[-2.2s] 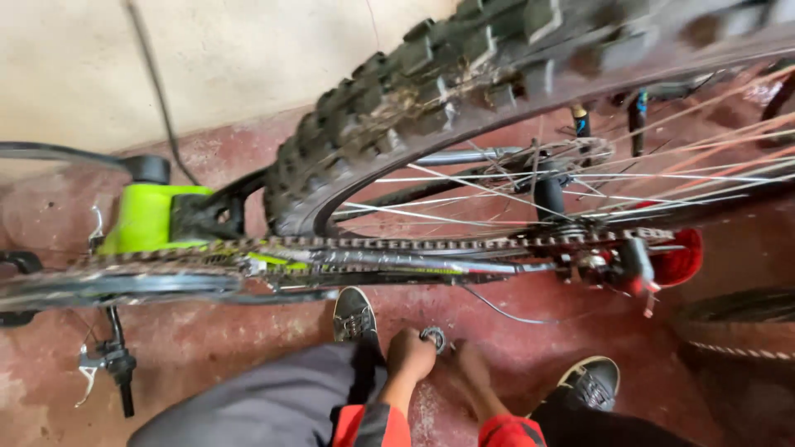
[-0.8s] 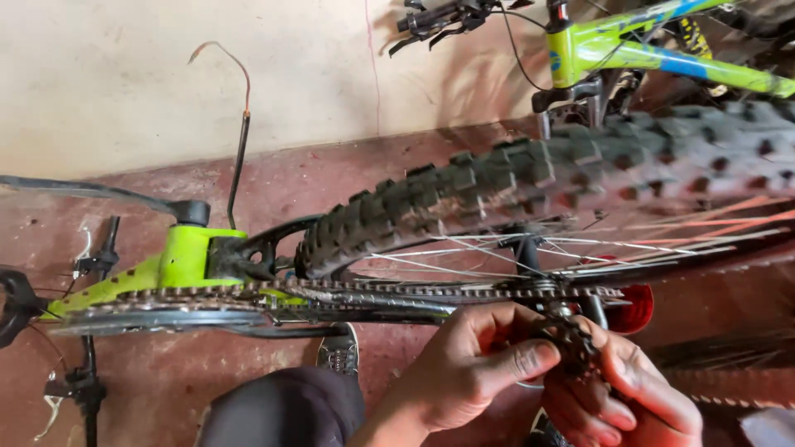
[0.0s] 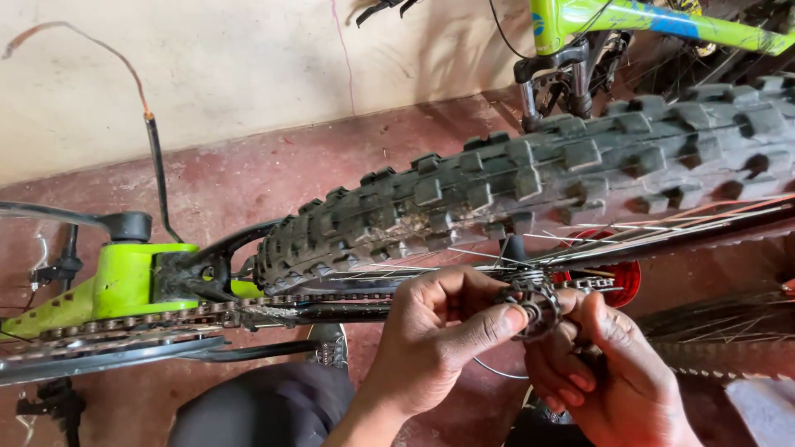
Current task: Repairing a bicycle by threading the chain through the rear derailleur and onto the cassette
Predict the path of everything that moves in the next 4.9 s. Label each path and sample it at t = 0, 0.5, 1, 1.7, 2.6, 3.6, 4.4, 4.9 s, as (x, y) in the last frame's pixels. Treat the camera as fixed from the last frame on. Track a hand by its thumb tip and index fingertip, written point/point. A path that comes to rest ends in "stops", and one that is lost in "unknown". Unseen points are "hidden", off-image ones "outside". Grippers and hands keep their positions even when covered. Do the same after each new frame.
black toothed jockey wheel: (529, 309) (536, 316) (540, 315) (533, 308) (510, 321) (495, 341) hidden hidden
metal hex key and bolt: hidden hidden hidden (614, 351) (548, 402) (553, 388) hidden hidden
left hand: (513, 326)/(517, 310) (516, 323)/(520, 316) (526, 333)/(530, 317) (523, 333)/(528, 324) (519, 340)/(515, 327) (503, 350)/(500, 333) unknown
right hand: (598, 304)/(539, 313) (571, 325)/(543, 331) (568, 322)/(544, 329) (559, 327)/(549, 328) (531, 394)/(523, 366) (536, 401)/(525, 375) unknown

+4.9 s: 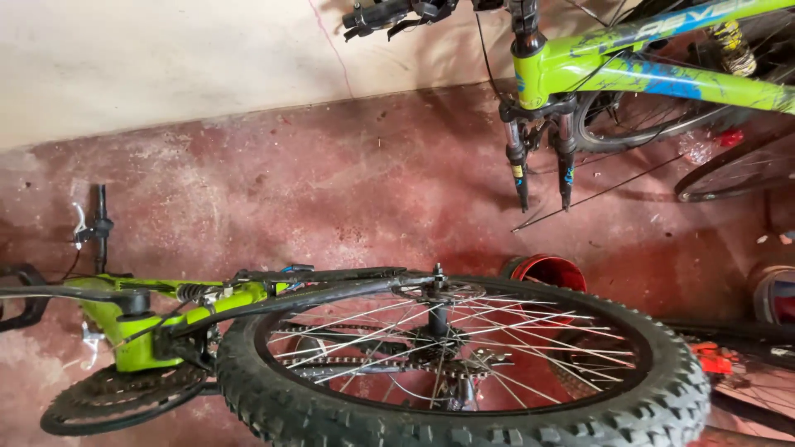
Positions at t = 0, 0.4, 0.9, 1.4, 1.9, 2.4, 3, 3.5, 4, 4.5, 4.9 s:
black toothed jockey wheel: hidden hidden (383, 272) (288, 180) (274, 180) (320, 192) (401, 156) (400, 165) (395, 177) (401, 191) (406, 200)
metal hex key and bolt: hidden hidden (650, 312) (460, 211) (376, 192) (368, 192) (406, 183) (407, 192) (398, 203) (397, 216) (404, 226)

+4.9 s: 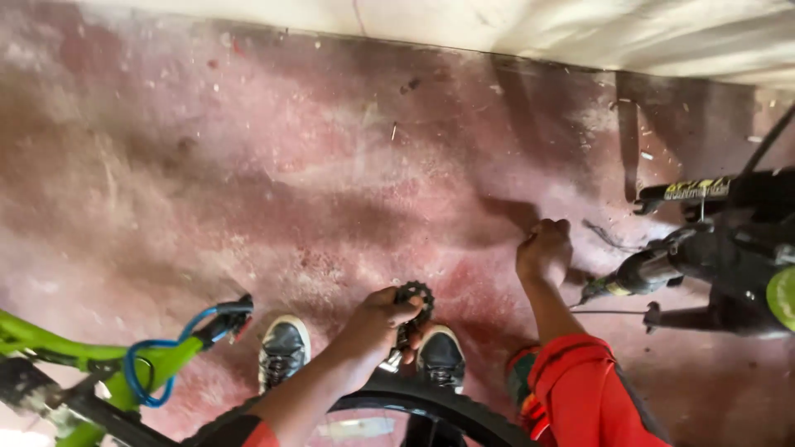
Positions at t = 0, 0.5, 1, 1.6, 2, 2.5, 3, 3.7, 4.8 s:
black toothed jockey wheel: (414, 302) (400, 297) (389, 380) hidden hidden outside outside outside outside
metal hex key and bolt: (393, 359) (387, 359) outside hidden hidden hidden hidden hidden outside
left hand: (416, 295)/(423, 305) (413, 296)/(411, 304) (410, 377)/(408, 378) unknown
right hand: (538, 230)/(537, 227) (425, 295)/(424, 284) (440, 385)/(437, 354) unknown

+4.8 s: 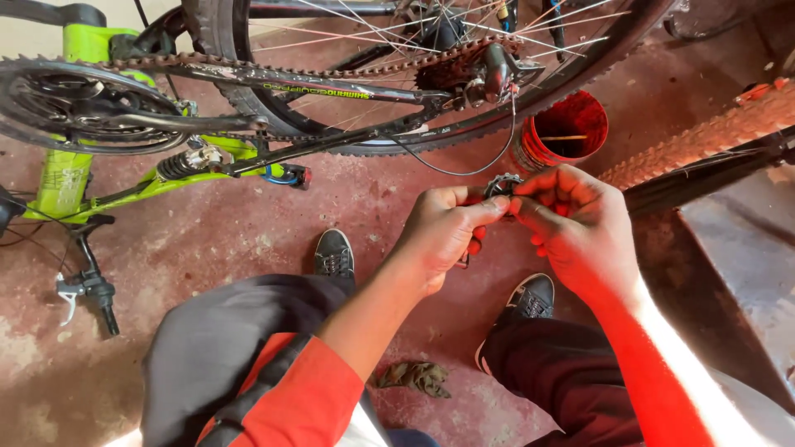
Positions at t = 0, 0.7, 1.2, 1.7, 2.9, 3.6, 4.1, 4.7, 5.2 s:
black toothed jockey wheel: (503, 194) (512, 187) (557, 132) (577, 121) (569, 14) outside outside outside outside
metal hex key and bolt: (465, 260) (476, 254) (509, 203) hidden (576, 89) (613, 67) (644, 49) (653, 47) (684, 22)
left hand: (508, 201)/(501, 205) (513, 190)/(511, 202) (551, 133)/(545, 157) (578, 116)/(569, 144) (565, 2)/(582, 28) outside outside outside outside
right hand: (515, 204)/(521, 194) (524, 180)/(531, 180) (595, 109)/(573, 132) (615, 70)/(594, 76) (613, 82)/(600, 94) (672, 27)/(677, 30) (600, 58)/(605, 25) (607, 54)/(614, 46) (634, 17)/(629, 15)

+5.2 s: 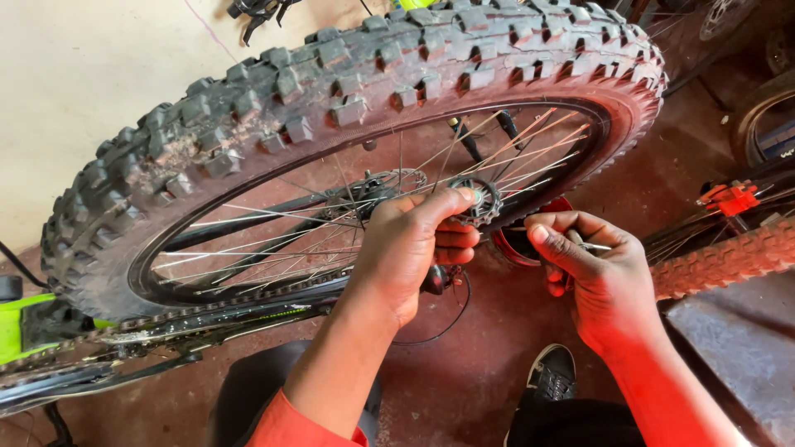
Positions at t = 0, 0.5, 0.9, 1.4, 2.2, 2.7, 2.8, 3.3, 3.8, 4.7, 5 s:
black toothed jockey wheel: (473, 200) (499, 243) (511, 235) (518, 226) (481, 207) (466, 209) (464, 212) (432, 216) (337, 258) (280, 264) (264, 256)
metal hex key and bolt: (585, 242) (550, 274) (569, 265) (569, 245) hidden hidden hidden (506, 234) (495, 249) (455, 250) (454, 249)
rear derailleur: (437, 278) hidden hidden hidden hidden (459, 264) (461, 265) (453, 258) (425, 274) (397, 288) (397, 282)
left hand: (462, 194)/(470, 210) (492, 226)/(492, 246) (497, 206)/(489, 258) (512, 242)/(520, 219) (479, 220)/(470, 198) (460, 222)/(461, 205) (457, 223)/(456, 206) (427, 230)/(431, 212) (340, 270)/(351, 266) (277, 266)/(290, 273) (261, 267)/(280, 261)
right hand: (540, 235)/(537, 227) (521, 269)/(508, 227) (518, 253)/(524, 239) (526, 240)/(530, 239) (533, 228)/(518, 226) (480, 257)/(478, 261) (475, 261)/(474, 268) (480, 247)/(476, 238) (457, 252)/(459, 242) (415, 266)/(416, 268) (410, 273)/(417, 269)

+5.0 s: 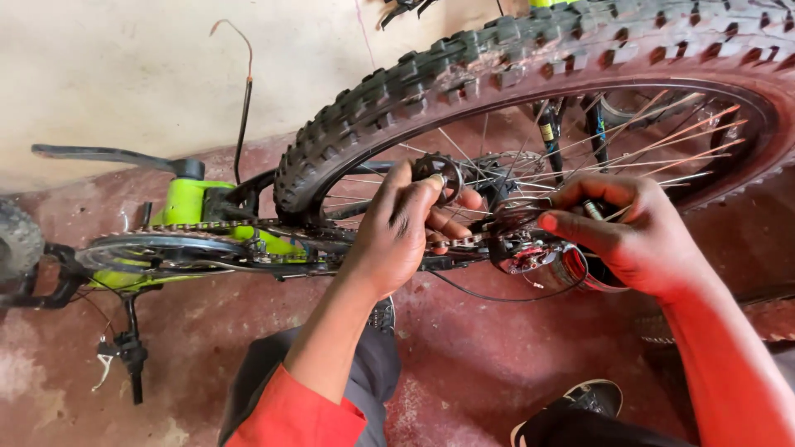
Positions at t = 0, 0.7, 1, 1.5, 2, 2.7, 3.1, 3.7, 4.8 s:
black toothed jockey wheel: (436, 179) (455, 177) (474, 186) (497, 210) (499, 212) (479, 262) (465, 255) (489, 256) (487, 257)
metal hex key and bolt: (596, 214) (580, 221) (582, 221) (577, 219) (568, 224) (577, 223) (571, 228) (565, 230) (562, 223)
metal bicycle chain: (329, 238) (335, 243) (336, 241) (336, 238) (339, 236) (358, 235) (353, 233) (355, 238) (358, 239)
left hand: (433, 186)/(445, 187) (458, 188)/(457, 196) (466, 187)/(476, 194) (485, 211)/(506, 210) (493, 216)/(505, 214) (486, 279)/(484, 268) (466, 267)/(473, 256) (497, 277)/(489, 263) (495, 275)/(486, 264)
right hand: (548, 227)/(551, 226) (531, 238)/(561, 223) (541, 239)/(561, 221) (553, 240)/(564, 220) (528, 240)/(556, 224) (539, 239)/(562, 224) (540, 243)/(559, 222) (521, 236)/(562, 215) (498, 229)/(575, 226)

